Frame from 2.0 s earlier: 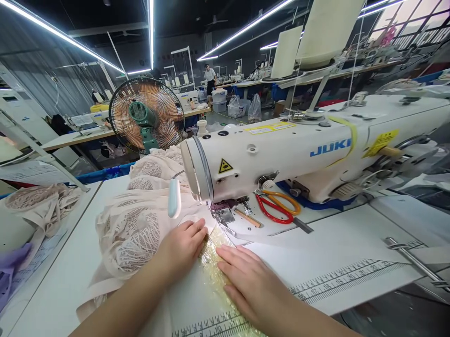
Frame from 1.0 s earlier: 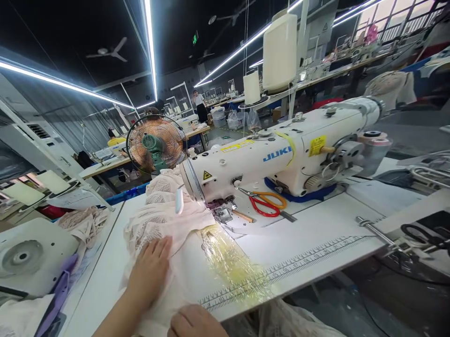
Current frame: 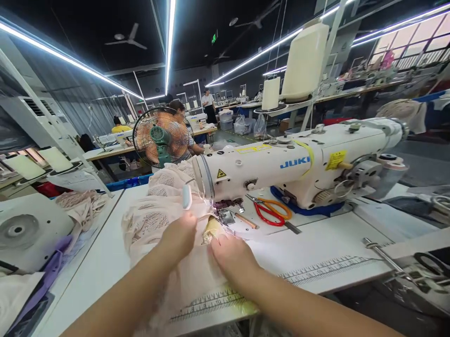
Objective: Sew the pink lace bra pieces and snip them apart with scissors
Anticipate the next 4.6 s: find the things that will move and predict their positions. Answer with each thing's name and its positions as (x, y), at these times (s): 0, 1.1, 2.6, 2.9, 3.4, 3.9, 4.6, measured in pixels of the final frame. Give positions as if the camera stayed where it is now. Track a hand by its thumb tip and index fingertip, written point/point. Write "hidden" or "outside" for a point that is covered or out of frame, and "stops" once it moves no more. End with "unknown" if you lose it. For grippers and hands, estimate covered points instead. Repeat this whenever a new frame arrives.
pink lace bra piece: (165, 262) (163, 258) (166, 249) (164, 248) (165, 244) stops
left hand: (189, 228)/(193, 226) (215, 243)/(218, 231) (220, 235)/(219, 227) (221, 236)/(219, 225) (220, 237)/(221, 225) (218, 232)/(218, 224) (222, 247)/(221, 229)
right hand: (221, 247)/(215, 251) (224, 264)/(212, 253) (230, 250)/(221, 245) (231, 250)/(222, 247) (232, 250)/(223, 246) stops

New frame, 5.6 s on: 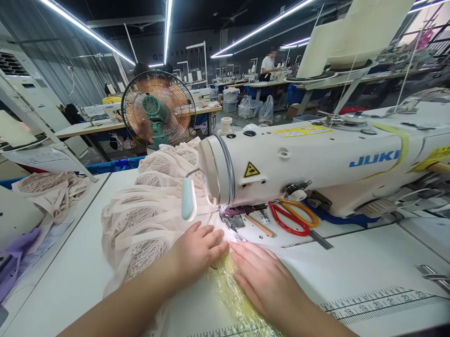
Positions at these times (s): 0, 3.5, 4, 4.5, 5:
pink lace bra piece: (146, 255) (130, 204) (130, 204) (130, 204) hidden
pink lace bra piece: hidden outside (148, 300) (141, 286) (143, 269)
left hand: (217, 253)/(228, 245) outside (91, 331)/(121, 287) (208, 294)/(222, 266) (231, 261)/(223, 237)

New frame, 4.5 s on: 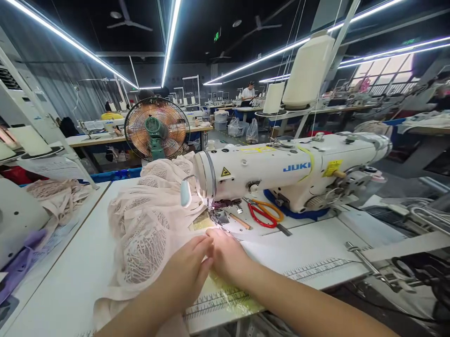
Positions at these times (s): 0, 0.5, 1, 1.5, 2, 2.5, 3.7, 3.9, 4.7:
pink lace bra piece: (148, 262) (148, 253) (148, 248) (146, 245) (150, 246) (151, 244) (150, 245) (148, 247) (150, 243)
left hand: (200, 258)/(210, 242) (218, 246)/(212, 229) (216, 234)/(211, 225) (210, 232)/(209, 222) (206, 252)/(216, 240) (202, 247)/(215, 243) (196, 240)/(210, 238) (196, 240)/(210, 238) (195, 236)/(210, 236)
right hand: (210, 250)/(203, 244) (236, 273)/(224, 259) (231, 273)/(220, 257) (226, 273)/(215, 255) (218, 272)/(208, 250) (241, 270)/(231, 260) stops

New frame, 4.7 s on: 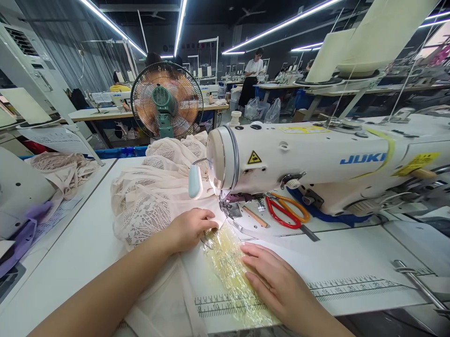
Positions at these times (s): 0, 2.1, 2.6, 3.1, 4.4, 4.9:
pink lace bra piece: (151, 229) (164, 262) (159, 251) (165, 254) (162, 246) (160, 230)
left hand: (202, 227)/(218, 229) (132, 218)/(128, 234) (211, 208)/(213, 205) (208, 203)/(211, 202) (216, 226)/(220, 216) (213, 220)/(219, 211)
right hand: (250, 272)/(241, 264) (248, 289)/(245, 292) (219, 246)/(212, 241) (206, 262)/(197, 239) (228, 258)/(218, 243) (226, 253)/(216, 236)

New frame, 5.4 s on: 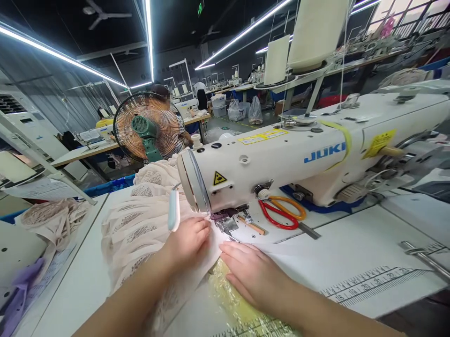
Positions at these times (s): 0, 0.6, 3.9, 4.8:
pink lace bra piece: (151, 267) (147, 262) (106, 293) (106, 293)
pink lace bra piece: hidden hidden outside (140, 284)
left hand: (211, 242)/(214, 236) (209, 252)/(220, 247) outside (221, 281)/(220, 253)

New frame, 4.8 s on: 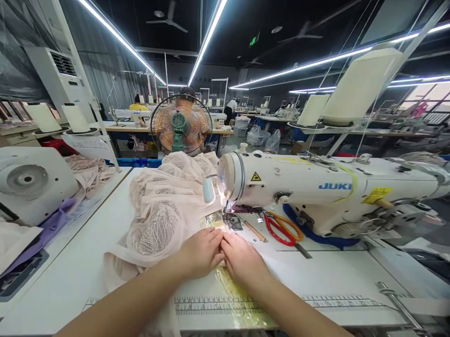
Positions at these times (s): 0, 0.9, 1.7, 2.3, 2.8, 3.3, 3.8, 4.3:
pink lace bra piece: (158, 239) (161, 228) (165, 221) (166, 220) (168, 218) (167, 217) (164, 218) (167, 237)
left hand: (226, 256)/(228, 238) (227, 244)/(229, 230) (224, 234)/(226, 224) (220, 249)/(232, 242) (216, 237)/(228, 235) (214, 233)/(224, 231) (211, 226)/(219, 224) (167, 237)/(185, 228)
right hand: (225, 251)/(217, 242) (241, 279)/(233, 260) (239, 276)/(229, 258) (235, 271)/(225, 254) (241, 265)/(232, 259) (240, 264)/(232, 261) (208, 292)/(203, 282) (177, 309)/(181, 312)

